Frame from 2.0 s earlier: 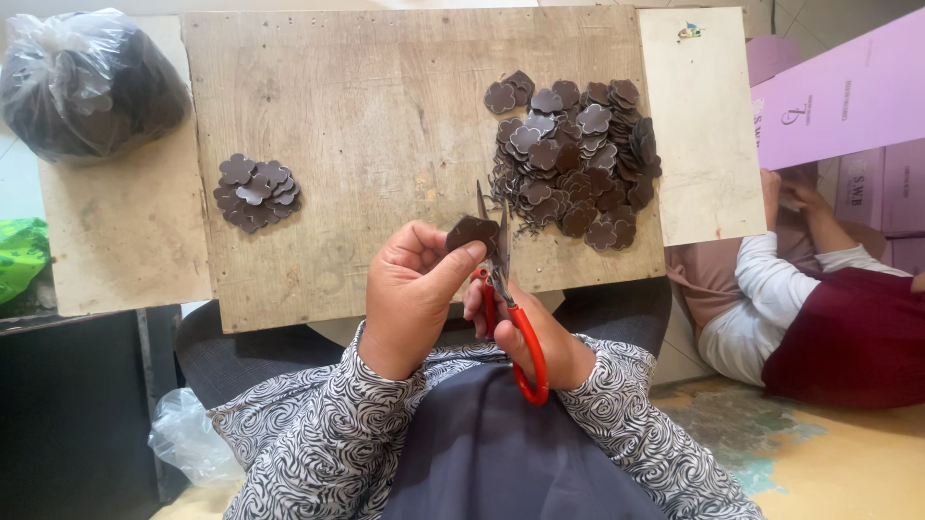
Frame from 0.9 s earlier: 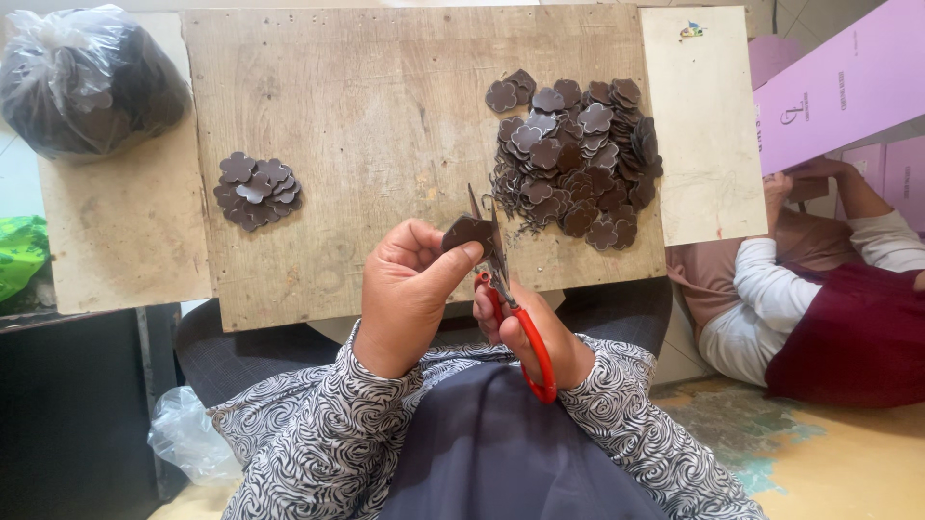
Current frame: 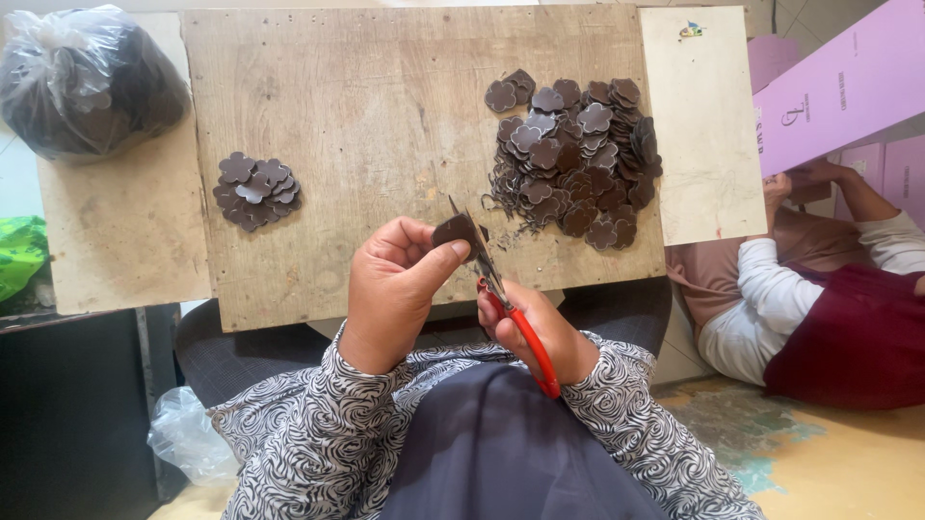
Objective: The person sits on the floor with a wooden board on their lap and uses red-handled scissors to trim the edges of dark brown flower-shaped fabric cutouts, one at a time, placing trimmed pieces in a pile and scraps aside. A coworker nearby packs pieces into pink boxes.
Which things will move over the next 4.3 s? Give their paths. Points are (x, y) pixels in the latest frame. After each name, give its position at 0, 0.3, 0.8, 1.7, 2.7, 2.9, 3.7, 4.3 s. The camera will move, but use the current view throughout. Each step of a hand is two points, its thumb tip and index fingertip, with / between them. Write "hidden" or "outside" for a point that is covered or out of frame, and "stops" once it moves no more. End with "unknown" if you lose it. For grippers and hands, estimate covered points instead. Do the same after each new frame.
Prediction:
red-handled scissors: (499, 292) (484, 281) (480, 287) (413, 290) (426, 283) (428, 290) (418, 302) (444, 306)
dark brown flower cutout: (455, 237) (439, 226) (441, 235) (374, 236) (393, 236) (392, 238) (380, 256) (411, 261)
left hand: (457, 247)/(446, 243) (442, 238)/(431, 234) (442, 246)/(429, 242) (382, 244)/(373, 240) (394, 243)/(385, 235) (390, 248)/(386, 240) (376, 261)/(370, 250) (409, 266)/(406, 256)
right hand: (506, 328)/(493, 321) (489, 318)/(482, 316) (486, 323)/(471, 315) (410, 325)/(402, 315) (410, 317)/(403, 303) (422, 323)/(413, 310) (408, 340)/(403, 318) (444, 335)/(417, 315)

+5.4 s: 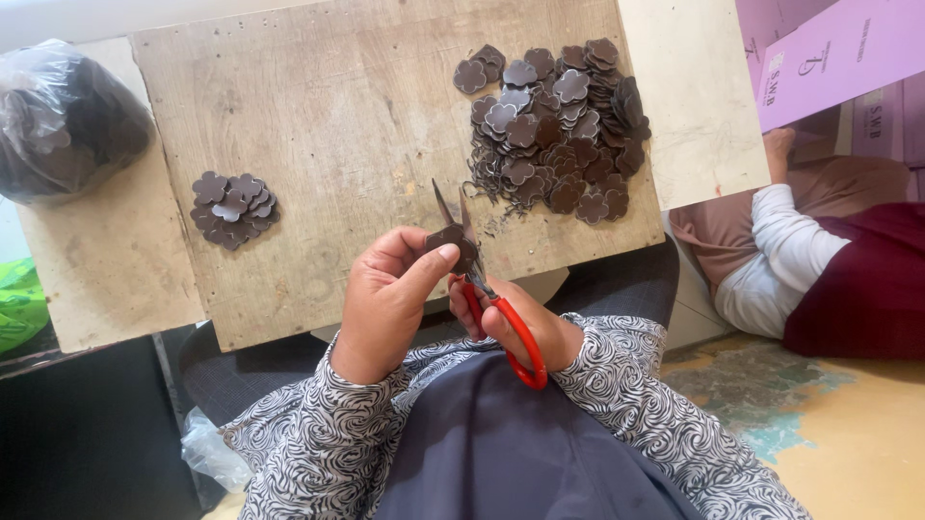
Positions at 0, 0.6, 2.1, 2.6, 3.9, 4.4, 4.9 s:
red-handled scissors: (483, 287) (489, 281) (494, 280) (495, 281) (490, 275) (490, 275) (495, 268)
dark brown flower cutout: (449, 247) (459, 240) (465, 239) (461, 242) (444, 236) (441, 234) (447, 222)
left hand: (446, 252)/(445, 250) (456, 248)/(455, 248) (459, 241)/(463, 241) (453, 243)/(459, 240) (440, 229)/(445, 227) (434, 228)/(440, 228) (447, 225)/(455, 222)
right hand: (493, 315)/(450, 301) (488, 300)/(465, 303) (496, 300)/(463, 293) (497, 302)/(473, 302) (490, 294)/(483, 304) (483, 295)/(484, 303) (494, 284)/(480, 295)

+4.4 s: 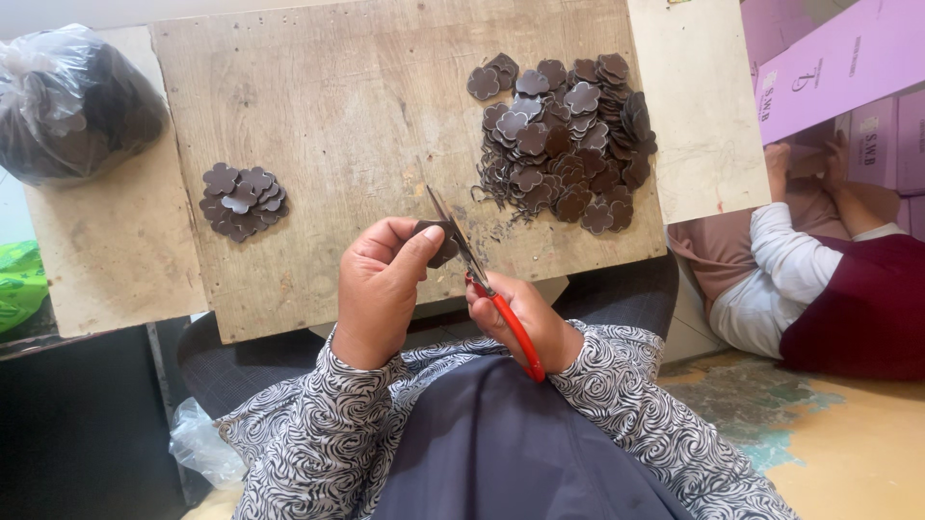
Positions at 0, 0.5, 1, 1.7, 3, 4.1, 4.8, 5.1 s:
dark brown flower cutout: (437, 241) (443, 229) (441, 236) (443, 233) (432, 228) (426, 221) (434, 234) (433, 233)
left hand: (430, 234)/(435, 235) (443, 232)/(451, 229) (449, 239)/(454, 241) (446, 232)/(455, 235) (433, 229)/(445, 229) (437, 233)/(433, 222) (438, 237)/(441, 240) (438, 237)/(442, 240)

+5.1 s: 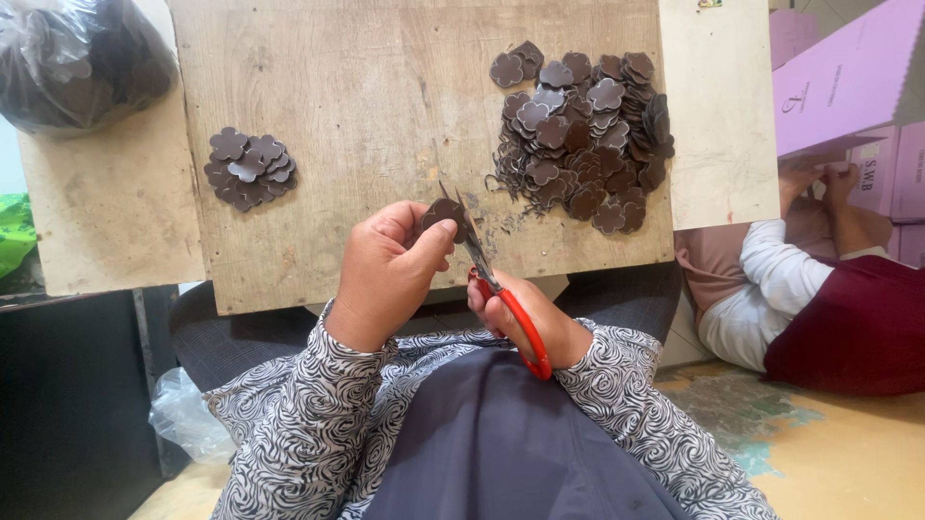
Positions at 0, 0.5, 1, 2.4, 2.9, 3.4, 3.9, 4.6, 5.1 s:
dark brown flower cutout: (444, 221) (442, 220) (456, 211) (457, 218) (454, 216) (459, 219) (460, 218) (460, 220) (464, 225)
left hand: (449, 225)/(451, 229) (446, 224)/(449, 232) (461, 224)/(468, 230) (461, 230)/(444, 255) (456, 228)/(464, 231) (460, 233)/(447, 247) (462, 231)/(451, 248) (464, 232)/(446, 253) (465, 237)/(465, 232)

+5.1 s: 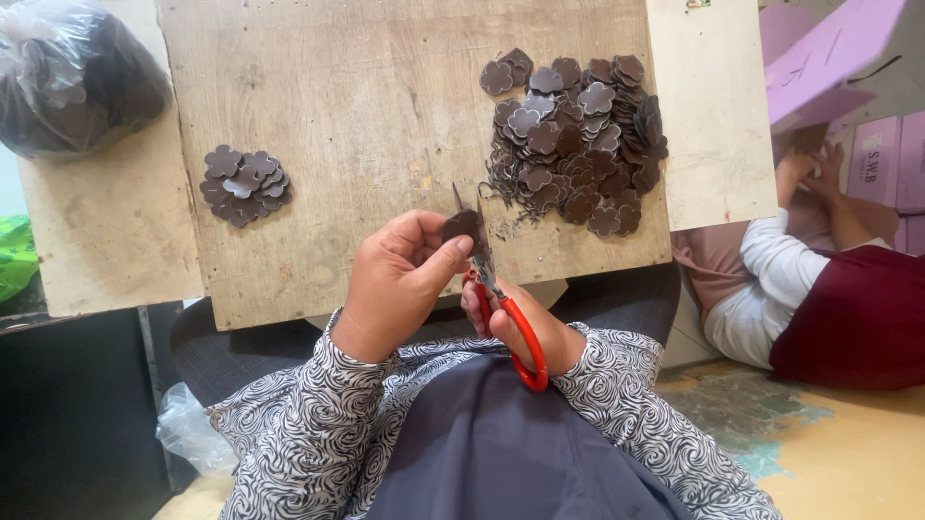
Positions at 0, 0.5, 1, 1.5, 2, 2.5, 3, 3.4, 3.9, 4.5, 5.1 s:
right hand: (499, 318)/(467, 306) (503, 317)/(476, 314) (497, 329)/(463, 305) (495, 323)/(474, 312) (504, 328)/(461, 309) (508, 326)/(460, 305) (501, 305)/(463, 297) (492, 303)/(465, 292) (493, 299)/(465, 297) (495, 296)/(476, 305) (494, 308)/(477, 308)

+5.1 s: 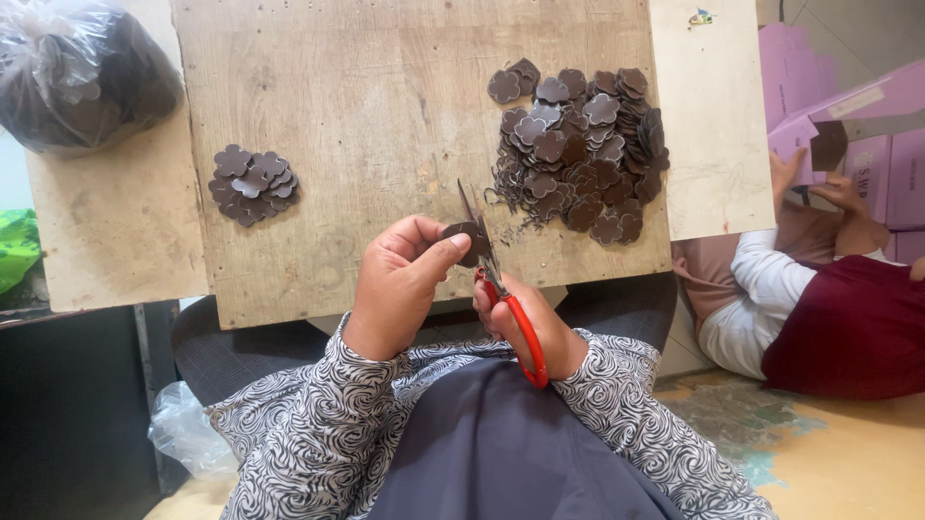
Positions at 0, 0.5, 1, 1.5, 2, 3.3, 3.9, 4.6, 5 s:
dark brown flower cutout: (464, 243) (462, 241) (456, 241) (446, 239) (446, 239) (437, 230) (452, 230) (457, 229) (460, 228)
right hand: (500, 310)/(481, 310) (494, 302)/(482, 310) (495, 302)/(488, 314) (490, 303)/(487, 319) (492, 310)/(480, 319) (506, 292)/(490, 307) (486, 331)/(470, 313) (489, 330)/(473, 306) (493, 320)/(476, 313)

